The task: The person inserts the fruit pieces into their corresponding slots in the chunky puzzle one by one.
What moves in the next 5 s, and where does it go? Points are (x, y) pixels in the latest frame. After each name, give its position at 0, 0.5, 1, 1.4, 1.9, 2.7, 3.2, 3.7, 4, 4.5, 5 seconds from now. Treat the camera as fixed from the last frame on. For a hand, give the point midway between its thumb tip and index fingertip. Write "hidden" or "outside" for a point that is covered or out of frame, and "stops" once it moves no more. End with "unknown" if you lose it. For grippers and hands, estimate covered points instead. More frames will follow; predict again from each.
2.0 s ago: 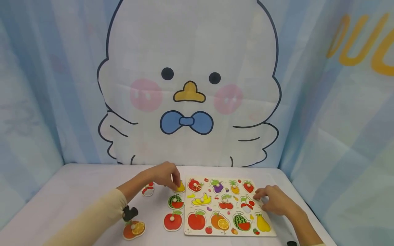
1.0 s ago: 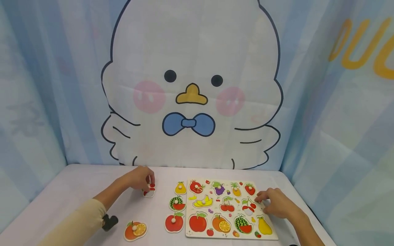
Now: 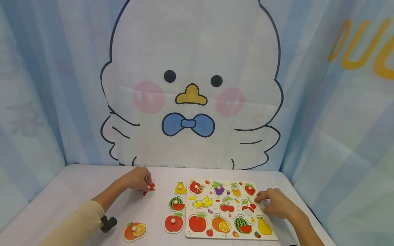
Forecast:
red and white lychee puzzle piece: (149, 190) (149, 190) (151, 191) (154, 191) (162, 190) (179, 192) (190, 193) (199, 194) (205, 195) (214, 198) (220, 200)
left hand: (152, 187) (153, 187) (156, 187) (159, 187) (168, 186) (184, 188) (193, 189) (203, 191) (209, 192) (217, 195) (223, 197)

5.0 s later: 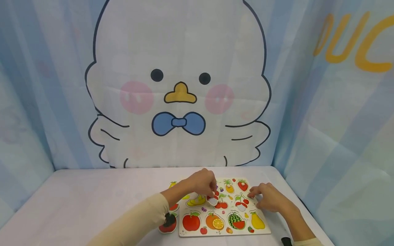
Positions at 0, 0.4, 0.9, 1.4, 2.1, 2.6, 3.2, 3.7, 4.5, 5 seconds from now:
red and white lychee puzzle piece: (212, 197) (218, 200) (226, 201) (233, 203) (240, 205) stops
left hand: (216, 194) (221, 197) (228, 198) (234, 200) (242, 201) (244, 199) (244, 199) (245, 198) (236, 199) (217, 201)

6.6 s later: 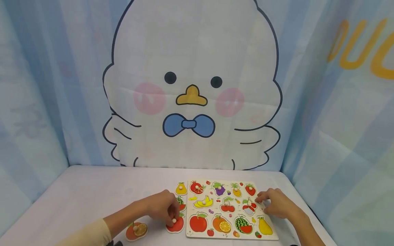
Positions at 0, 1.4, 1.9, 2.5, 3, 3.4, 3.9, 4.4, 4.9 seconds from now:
red apple puzzle piece: (175, 223) (189, 222) (198, 223) stops
left hand: (177, 221) (191, 218) (200, 218) (201, 220) (201, 221) (202, 220) (193, 220) (172, 223) (152, 226)

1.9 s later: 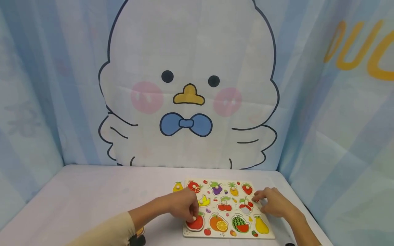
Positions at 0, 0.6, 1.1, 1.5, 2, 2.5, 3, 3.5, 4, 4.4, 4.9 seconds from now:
left hand: (197, 218) (199, 220) (199, 220) (199, 220) (190, 219) (169, 223) (148, 226) (136, 229) (134, 228) (136, 226) (150, 224)

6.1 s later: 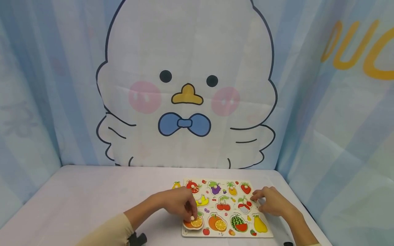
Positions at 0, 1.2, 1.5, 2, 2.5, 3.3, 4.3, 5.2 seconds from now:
orange fruit puzzle piece: (193, 221) (218, 223) stops
watermelon puzzle piece: (173, 203) (173, 203) (173, 203) (173, 203) (173, 203) (173, 203) (173, 204) (189, 206)
left hand: (195, 217) (220, 220) (220, 220) (220, 220) (218, 216) (183, 203) (176, 201) (190, 202)

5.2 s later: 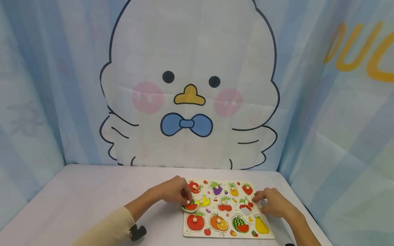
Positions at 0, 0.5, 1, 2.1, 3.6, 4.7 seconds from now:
watermelon puzzle piece: (190, 206) (206, 212) (220, 216) (240, 225) stops
left hand: (191, 202) (208, 208) (220, 212) (239, 221) (238, 217) (208, 198)

